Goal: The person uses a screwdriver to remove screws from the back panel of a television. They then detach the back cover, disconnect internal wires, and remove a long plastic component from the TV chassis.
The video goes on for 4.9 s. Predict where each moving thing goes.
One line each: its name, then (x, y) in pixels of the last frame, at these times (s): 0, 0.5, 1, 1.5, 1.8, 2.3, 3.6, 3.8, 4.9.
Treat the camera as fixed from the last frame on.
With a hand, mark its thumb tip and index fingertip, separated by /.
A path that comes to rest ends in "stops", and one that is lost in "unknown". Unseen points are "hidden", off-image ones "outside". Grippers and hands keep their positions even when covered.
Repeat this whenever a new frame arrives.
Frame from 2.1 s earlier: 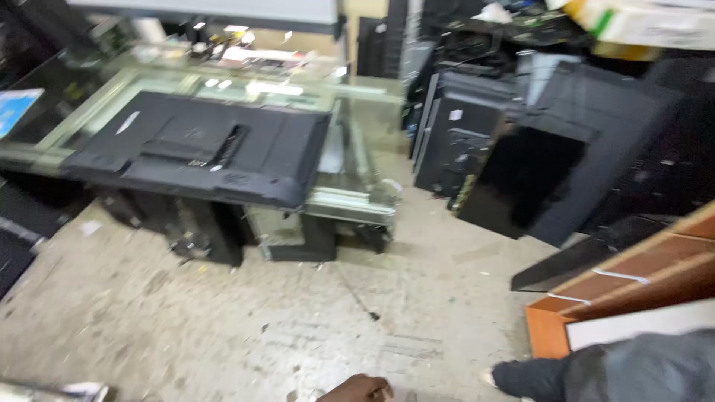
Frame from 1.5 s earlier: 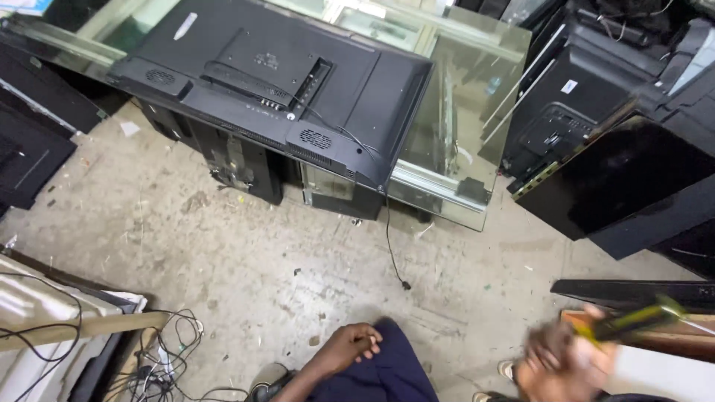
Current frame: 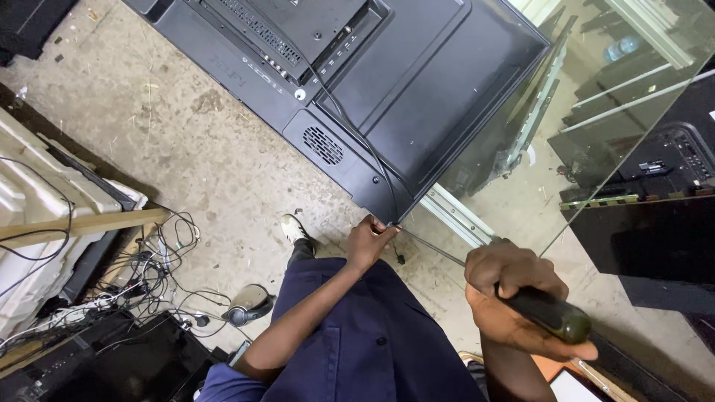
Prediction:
long yellow and black screwdriver: (503, 290) (474, 275) (442, 281) (418, 257) (428, 253) (436, 238) (566, 260) (556, 242) (328, 101)
left hand: (398, 226)/(382, 231) (393, 228)/(380, 232) (396, 247)/(397, 228) (392, 237)/(383, 246) (404, 240)/(408, 238) (401, 233)/(401, 226) (360, 238)/(371, 235) (355, 225)/(362, 224) (219, 152)/(239, 157)
right hand: (588, 361)/(504, 289) (520, 310)/(464, 277) (483, 284)/(424, 310) (388, 250)/(389, 248) (399, 247)/(395, 237) (398, 237)/(394, 235) (472, 226)/(464, 208) (471, 214)/(461, 199) (280, 89)/(288, 79)

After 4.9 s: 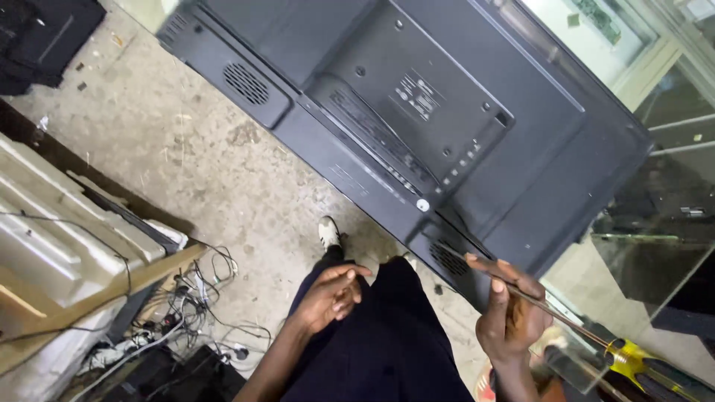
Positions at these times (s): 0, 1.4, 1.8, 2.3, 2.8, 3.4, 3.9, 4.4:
long yellow and black screwdriver: (592, 337) outside outside outside outside outside outside outside
left hand: (354, 273)/(369, 274) (247, 72)/(255, 67) (241, 77)/(249, 70) (148, 33)/(154, 56) outside (137, 7)/(136, 6) outside (153, 31)/(161, 24)
right hand: (500, 285)/(502, 270) outside outside outside outside outside outside outside

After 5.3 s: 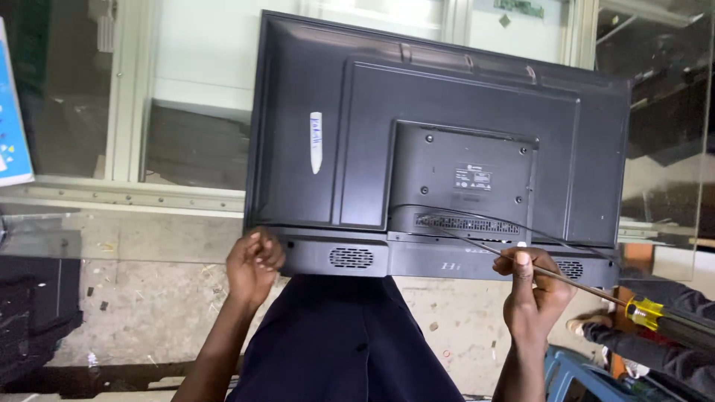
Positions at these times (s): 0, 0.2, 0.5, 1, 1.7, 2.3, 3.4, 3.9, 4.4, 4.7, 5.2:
long yellow and black screwdriver: (603, 295) (630, 257) (684, 217) outside outside (663, 72) (598, 111) (607, 111) (571, 93) (559, 70) (672, 9)
left hand: (262, 241)/(262, 251) (359, 232)/(356, 234) (411, 241)/(397, 219) (427, 223)/(426, 233) (412, 243)/(419, 243) (422, 236)/(424, 239) (415, 249)/(422, 245) (419, 244)/(425, 244) (459, 188)/(449, 179) (463, 120)/(464, 117) (471, 113)/(450, 126)
right hand: (525, 253)/(503, 256) (544, 236)/(521, 243) (580, 213)/(556, 223) (650, 206)/(623, 222) (669, 144)/(639, 157) (575, 102)/(562, 112) (516, 110)/(509, 118) (523, 112)/(510, 122) (497, 107)/(491, 116) (500, 102)/(498, 75) (660, 41)/(623, 15)

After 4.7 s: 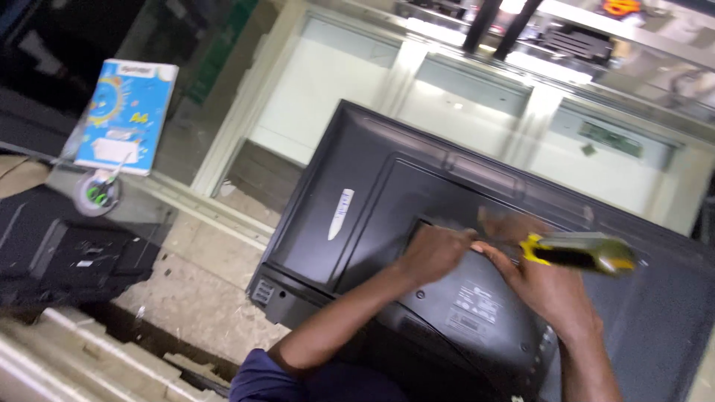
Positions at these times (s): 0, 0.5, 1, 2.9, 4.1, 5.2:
long yellow and black screwdriver: (536, 248) (541, 248) (498, 206) hidden (230, 167) (230, 167)
black rectangular back cover: (475, 307) (475, 307) (475, 307) (475, 307) (475, 307) (523, 314)
black power cord: (452, 344) (452, 344) (452, 344) (452, 344) (452, 344) outside
left hand: (472, 246)/(479, 242) (478, 244)/(457, 248) (477, 233)/(457, 234) (220, 186)/(216, 184) (185, 129)/(186, 130) (353, 285)/(365, 280)
right hand: (480, 253)/(490, 225) (562, 282)/(551, 236) (473, 227)/(479, 207) unknown

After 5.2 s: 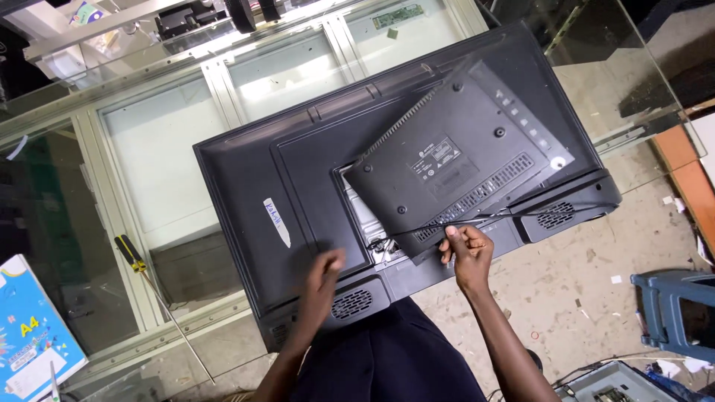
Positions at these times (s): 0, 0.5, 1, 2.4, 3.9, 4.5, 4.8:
black rectangular back cover: (452, 162) (433, 166) (67, 188) (118, 206) stops
long black plastic speaker cover: (452, 262) (452, 262) (452, 262) (457, 257) (478, 263) (418, 206) (367, 190)
black power cord: (469, 221) (438, 241) (437, 227) (338, 271) stops
left hand: (336, 261)/(342, 251) (334, 204)/(342, 211) (16, 310)/(20, 297) (242, 267)/(241, 252) (327, 349)/(329, 297) (314, 349)/(309, 299) (281, 331)/(279, 282)
right hand: (447, 227)/(447, 243) (447, 234)/(447, 240) (472, 217)/(458, 215) (554, 240)/(558, 192) (600, 236)/(565, 180) (545, 130)/(561, 87) (420, 265)/(407, 257)

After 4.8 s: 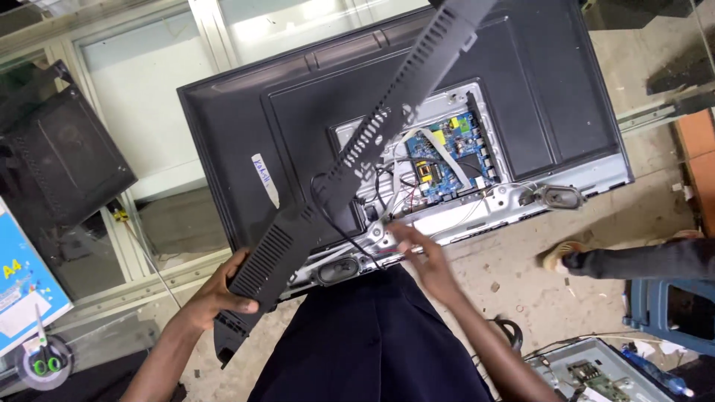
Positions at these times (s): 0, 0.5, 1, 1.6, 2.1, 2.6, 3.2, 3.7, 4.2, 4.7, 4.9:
long black plastic speaker cover: (357, 156) (326, 150) (328, 141) (336, 150) (335, 151) (335, 166) (295, 170) (292, 175) (303, 174) stops
white ribbon cable: (436, 145) (436, 145) (441, 150) (456, 142) (464, 163) (411, 263) (322, 284) (390, 118) stops
left hand: (252, 299)/(256, 247) (258, 298)/(263, 249) (268, 299)/(263, 252) (276, 301)/(263, 260) (278, 298)/(271, 256) (270, 321)/(271, 263) (241, 326)/(245, 272) (244, 326)/(253, 276) (252, 326)/(256, 271) (254, 316)/(254, 267) (255, 322)/(258, 271)
right hand: (401, 243)/(389, 234) (432, 209)/(428, 212) (461, 181)/(463, 180) (468, 181)/(465, 180) (501, 167)/(498, 169) (434, 276)/(424, 286) (376, 326)/(340, 298) (430, 208)/(429, 204) (421, 197)/(427, 201) (417, 194)/(418, 175) (421, 210)/(421, 215)

